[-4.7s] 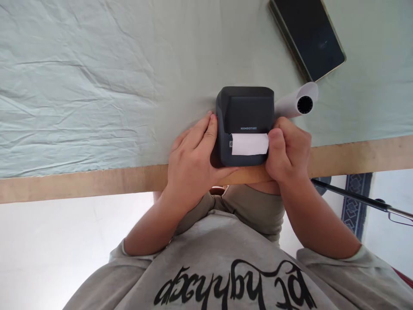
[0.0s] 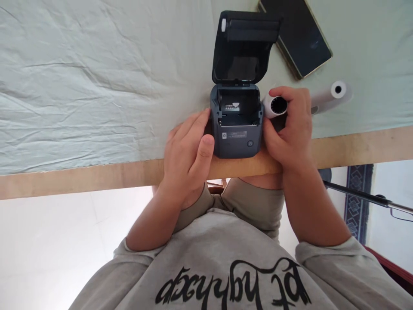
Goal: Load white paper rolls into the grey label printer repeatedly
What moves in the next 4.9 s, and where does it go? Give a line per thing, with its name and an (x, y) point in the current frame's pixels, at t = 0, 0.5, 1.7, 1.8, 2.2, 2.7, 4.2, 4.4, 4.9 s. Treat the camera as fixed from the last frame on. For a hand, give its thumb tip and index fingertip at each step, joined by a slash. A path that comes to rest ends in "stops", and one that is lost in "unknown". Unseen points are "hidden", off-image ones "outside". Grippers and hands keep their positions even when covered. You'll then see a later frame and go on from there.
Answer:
thin white paper roll with wide black core: (274, 106) (274, 104) (275, 103) (275, 103) (273, 104) (284, 101) (241, 117) (240, 120) (240, 124)
left hand: (212, 139)/(221, 111) (212, 139)/(221, 111) (212, 139)/(220, 110) (212, 139)/(220, 110) (213, 138)/(220, 111) (217, 139)/(220, 111) (224, 140)/(217, 113) (228, 140)/(217, 113) (228, 144)/(216, 113)

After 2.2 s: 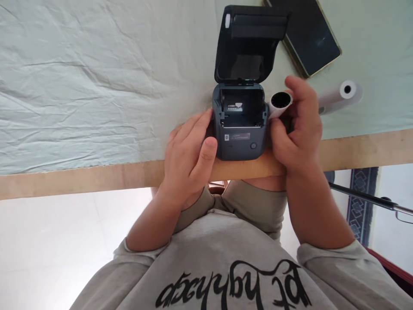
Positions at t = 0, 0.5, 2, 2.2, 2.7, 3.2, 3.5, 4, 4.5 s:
thin white paper roll with wide black core: (278, 104) (291, 102) (245, 118) (243, 122) (243, 125) (245, 131) (244, 140) stops
left hand: (215, 141)/(223, 112) (219, 142)/(223, 112) (227, 142)/(220, 114) (231, 142)/(219, 114) (231, 146)/(219, 114) (231, 147)/(220, 114) (233, 146)/(222, 104) (227, 142)/(233, 110) (226, 141)/(231, 112)
right hand: (265, 122)/(279, 82) (273, 123)/(298, 84) (253, 133)/(254, 136) (245, 145)/(245, 148) (269, 118)/(292, 71) (325, 84)/(333, 34) (274, 109)/(278, 77) (252, 123)/(253, 81) (249, 121)/(245, 85)

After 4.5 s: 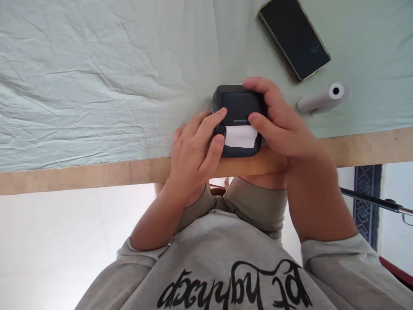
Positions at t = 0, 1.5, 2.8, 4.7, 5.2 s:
thin white paper roll with wide black core: (241, 136) (241, 136) (241, 136) hidden (282, 114)
left hand: (225, 136)/(229, 111) (241, 158)/(219, 107) (239, 149)/(217, 110) (234, 148)/(220, 112) (233, 149)/(217, 113)
right hand: (246, 119)/(242, 88) (264, 118)/(250, 81) (250, 124)/(260, 88) unknown

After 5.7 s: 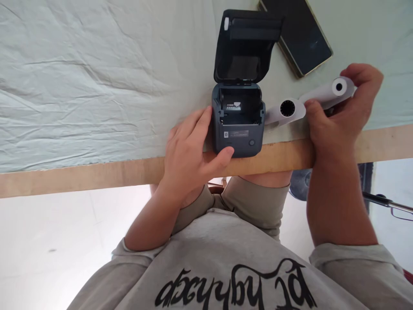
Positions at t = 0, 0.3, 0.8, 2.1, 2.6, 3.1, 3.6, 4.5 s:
white paper roll with narrow core: (327, 95) (324, 96) (327, 96) (322, 99) (325, 99) (324, 98) (325, 93) (317, 86)

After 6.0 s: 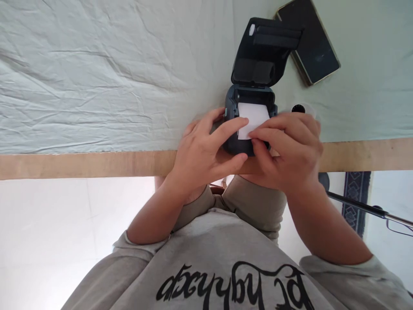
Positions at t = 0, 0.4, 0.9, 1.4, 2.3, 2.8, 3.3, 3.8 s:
white paper roll with narrow core: (253, 119) (254, 120) (254, 121) (254, 133) stops
left hand: (241, 153)/(243, 120) (240, 155)/(244, 129) (240, 155)/(242, 133) (238, 156)/(244, 131) (239, 149)/(244, 117) (238, 150)/(244, 117) (237, 147)/(243, 119) (242, 157)/(232, 106)
right hand: (256, 138)/(248, 140) (257, 152)/(250, 143) (295, 45)/outside (281, 157)/(281, 143) (273, 135)/(260, 117) (274, 137)/(261, 117) (272, 138)/(258, 119) (269, 138)/(273, 109)

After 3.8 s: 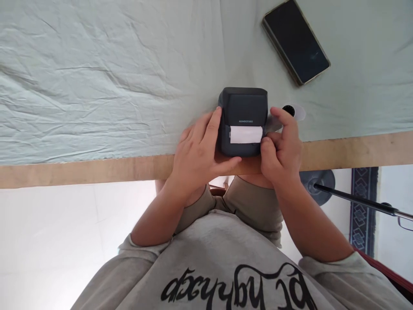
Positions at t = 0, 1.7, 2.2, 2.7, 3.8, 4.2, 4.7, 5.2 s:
white paper roll with narrow core: (246, 134) (246, 134) (246, 134) (246, 134) (346, 116) (322, 106) (333, 105) (333, 105)
left hand: (237, 158)/(223, 110) (242, 160)/(222, 115) (234, 145)/(220, 115) (234, 146)/(220, 115) (228, 143)/(220, 117) stops
right hand: (262, 139)/(263, 110) (272, 135)/(260, 127) (263, 131)/(268, 123) (267, 99)/(265, 94) (320, 112)/(335, 111) (283, 122)/(292, 103) (270, 120)/(292, 91) (269, 128)/(273, 109)

